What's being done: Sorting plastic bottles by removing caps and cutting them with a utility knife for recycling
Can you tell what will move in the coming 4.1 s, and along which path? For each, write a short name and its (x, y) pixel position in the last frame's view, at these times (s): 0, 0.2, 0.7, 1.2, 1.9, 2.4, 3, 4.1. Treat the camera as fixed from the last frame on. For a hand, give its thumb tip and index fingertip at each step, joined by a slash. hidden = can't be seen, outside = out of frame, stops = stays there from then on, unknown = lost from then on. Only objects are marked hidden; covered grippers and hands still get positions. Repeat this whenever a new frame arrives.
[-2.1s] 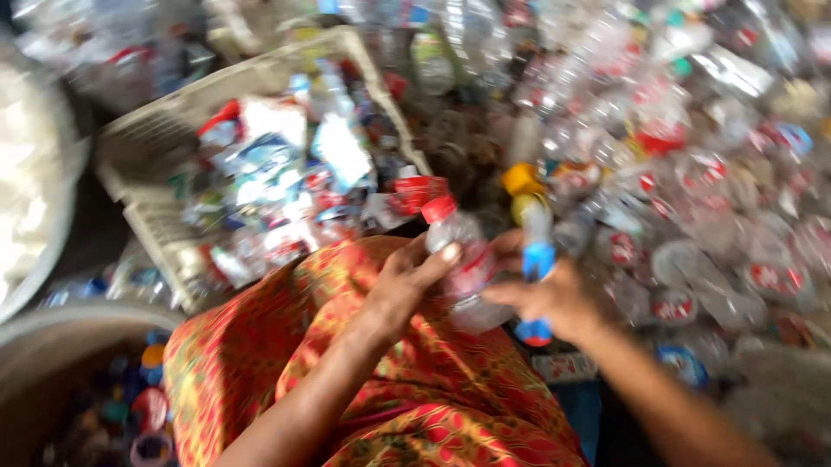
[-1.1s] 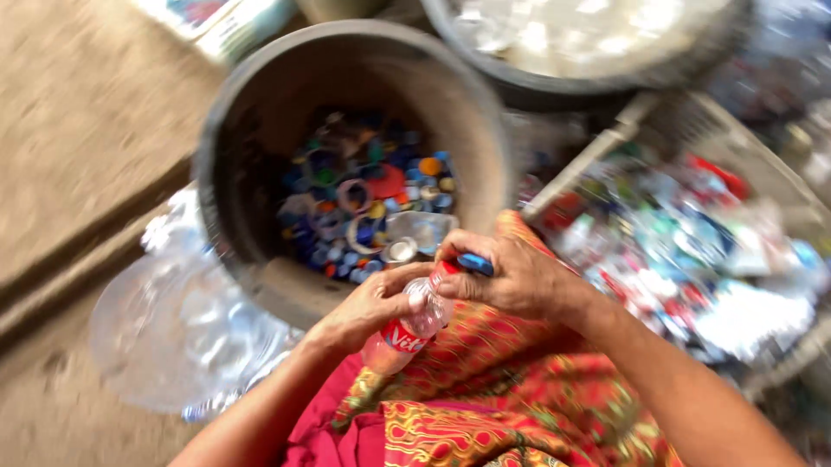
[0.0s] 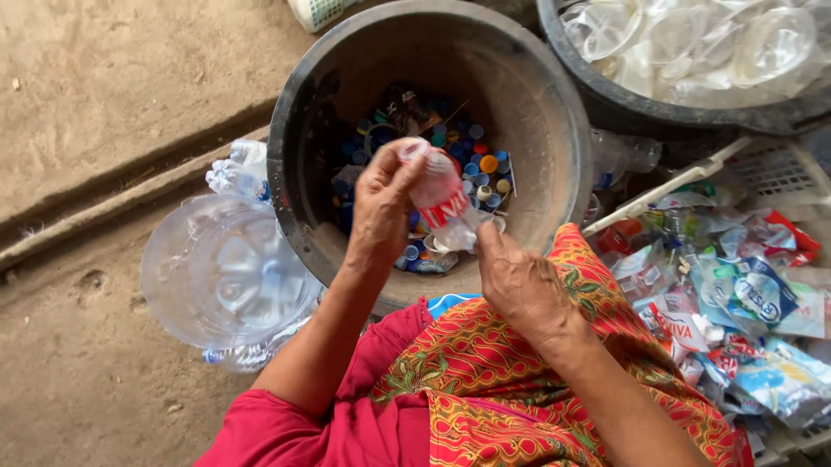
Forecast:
blue utility knife: (562, 271) (561, 269) (732, 342) (775, 348) outside outside hidden outside
small clear Vit bottle: (440, 195) (479, 201) (711, 272) (747, 273) outside hidden hidden hidden
red Vit bottle label: (444, 206) (481, 210) (693, 274) (746, 312) hidden hidden hidden hidden
left hand: (418, 159)/(418, 143) (458, 150)/(461, 138) (715, 190)/(723, 188) (777, 216)/(757, 201) outside outside outside outside
right hand: (483, 248)/(483, 235) (541, 265)/(553, 244) (723, 320)/(721, 314) (727, 342)/(754, 338) outside outside outside outside

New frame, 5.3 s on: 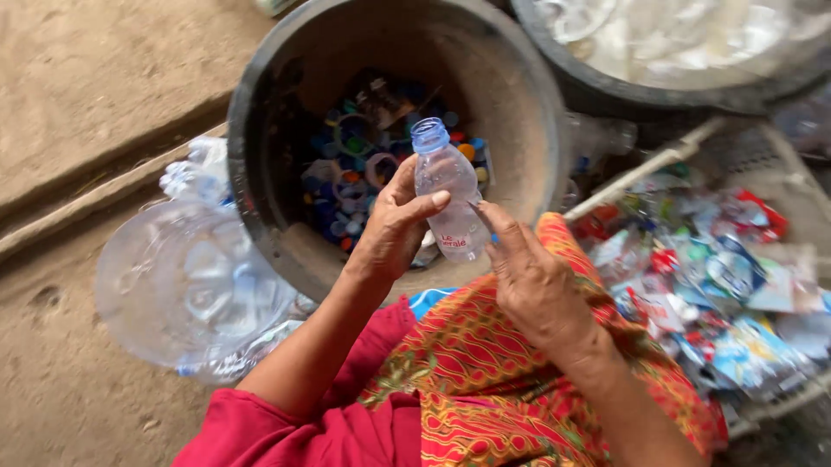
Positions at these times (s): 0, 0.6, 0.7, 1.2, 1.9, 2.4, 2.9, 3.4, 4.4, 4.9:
blue utility knife: (488, 228) (690, 343) (761, 380) outside outside outside outside outside outside outside
clear bottle with blue neck: (449, 195) (721, 231) (770, 252) (791, 331) (773, 226) outside outside hidden hidden hidden
clear Le Minerale label: (454, 233) (708, 272) (745, 299) (763, 364) (783, 351) hidden hidden hidden hidden hidden
left hand: (449, 195)/(440, 150) (747, 191)/(733, 147) (814, 223)/(804, 175) outside/(821, 266) (814, 175)/(785, 146) outside outside outside outside outside/(757, 423)
right hand: (490, 244)/(479, 207) (690, 364)/(693, 351) (749, 386)/(756, 370) outside outside outside outside outside outside outside

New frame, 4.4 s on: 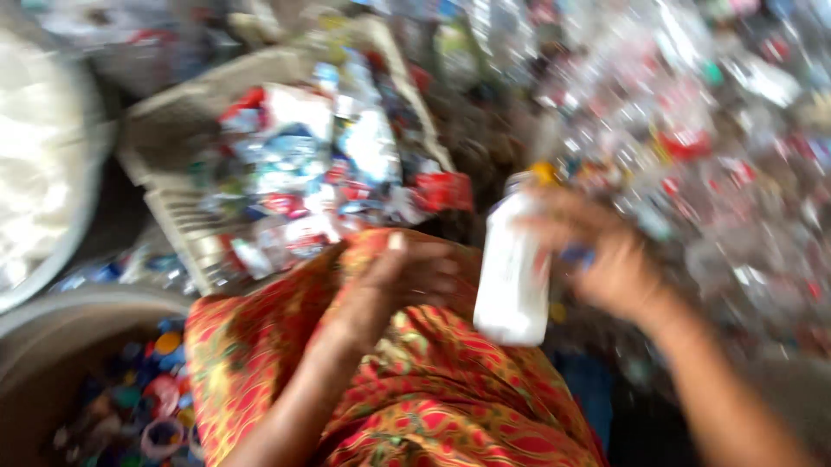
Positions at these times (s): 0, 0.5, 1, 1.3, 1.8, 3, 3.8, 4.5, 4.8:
blue utility knife: (575, 256) (340, 235) (139, 360) outside hidden hidden (15, 444) (173, 292) (268, 196)
yogurt drink bottle: (515, 266) (228, 309) outside outside outside outside outside outside outside
white printed yogurt label: (515, 270) (242, 306) outside outside outside outside outside (139, 299) (216, 214)
left hand: (400, 245)/(444, 255) (317, 313)/(282, 249) outside outside outside outside outside outside (89, 344)/(72, 332)
right hand: (539, 263)/(522, 231) (285, 272)/(287, 226) (124, 381)/(149, 356) outside outside outside outside (140, 306)/(144, 307) (242, 212)/(265, 210)

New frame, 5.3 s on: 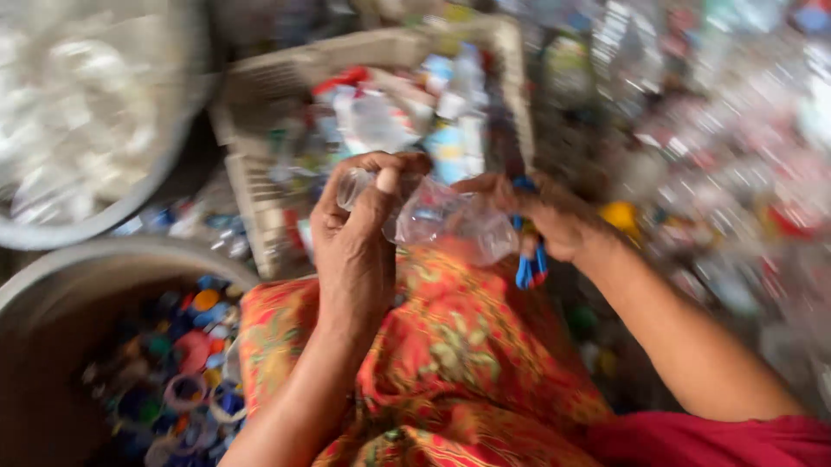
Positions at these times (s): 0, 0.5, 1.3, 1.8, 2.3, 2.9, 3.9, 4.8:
blue utility knife: (527, 233) outside (662, 276) (712, 282) (459, 390) (386, 375) (417, 324) (347, 412)
yogurt drink bottle: (435, 214) outside hidden hidden hidden hidden hidden hidden
clear plastic Vit cup: hidden outside (777, 275) (710, 274) (408, 344) outside outside outside
red Vit cup lid film: hidden outside (778, 273) (680, 275) (405, 339) outside outside outside
left hand: (385, 181)/(395, 166) outside (576, 236)/(580, 240) (506, 306)/(517, 293) (445, 361)/(397, 265) outside/(283, 375) outside/(294, 391) (345, 449)/(293, 370)
right hand: (504, 195)/(460, 195) outside (667, 297)/(665, 287) (694, 243)/(699, 239) (417, 299)/(432, 316) (376, 384)/(364, 347) (360, 370)/(300, 372) (317, 429)/(294, 405)

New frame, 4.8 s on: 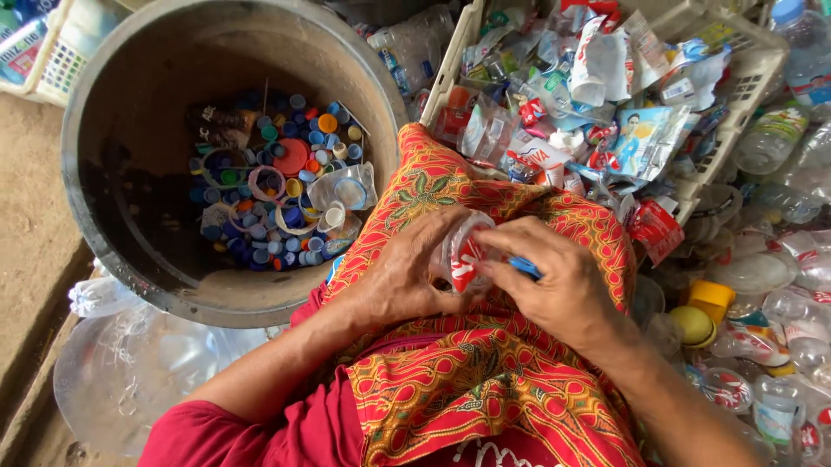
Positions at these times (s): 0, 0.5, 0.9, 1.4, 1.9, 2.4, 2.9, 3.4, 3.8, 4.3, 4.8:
blue utility knife: (523, 267) (521, 284) (532, 264) (629, 152) (612, 153) (666, 148) (622, 233) hidden hidden hidden (579, 182)
clear plastic Vit cup: (467, 252) (458, 231) (466, 244) (540, 158) (531, 144) (591, 155) (563, 135) (544, 135) (533, 162) (541, 153) (555, 152)
red Vit cup lid film: (464, 262) (444, 241) (467, 256) hidden hidden hidden hidden hidden hidden hidden hidden
left hand: (473, 301)/(470, 210) (465, 273)/(459, 196) (482, 282)/(487, 205) (535, 195)/(527, 190) (515, 188)/(524, 158) (547, 181)/(603, 137) (545, 176)/(545, 161) (531, 158)/(532, 163) (534, 179)/(523, 174) (538, 177)/(531, 169) (531, 185)/(528, 183)
right hand: (483, 265)/(475, 234) (469, 276)/(462, 269) (484, 271)/(486, 261) (578, 138)/(590, 137) (584, 111)/(615, 96) (621, 159)/(625, 127) (628, 176)/(625, 170) (583, 178)/(579, 166) (616, 185)/(616, 174) (614, 191)/(611, 172) (601, 183)/(590, 180)

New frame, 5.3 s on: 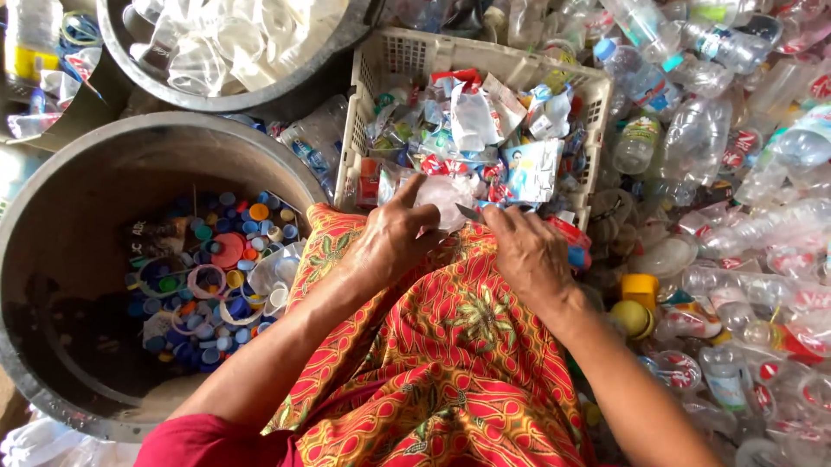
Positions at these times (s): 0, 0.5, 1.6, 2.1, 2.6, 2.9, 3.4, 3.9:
blue utility knife: (475, 215) (510, 232) (520, 212) (508, 209) (529, 201) (515, 230) (530, 251) (544, 266)
clear plastic Vit cup: (444, 200) (452, 206) (453, 215) (459, 212) (458, 202) (451, 202) (473, 244) (481, 255)
left hand: (435, 235)/(431, 231) (449, 235)/(447, 232) (457, 240)/(454, 219) (463, 244)/(453, 245) (472, 241)/(457, 230) (469, 213)/(461, 220) (466, 235)/(463, 175) (470, 279)/(471, 216)
right hand: (506, 220)/(490, 218) (479, 214)/(486, 213) (486, 212)/(488, 200) (491, 199)/(491, 192) (489, 202)/(495, 191) (483, 211)/(480, 189) (479, 273)/(488, 222) (496, 295)/(490, 236)

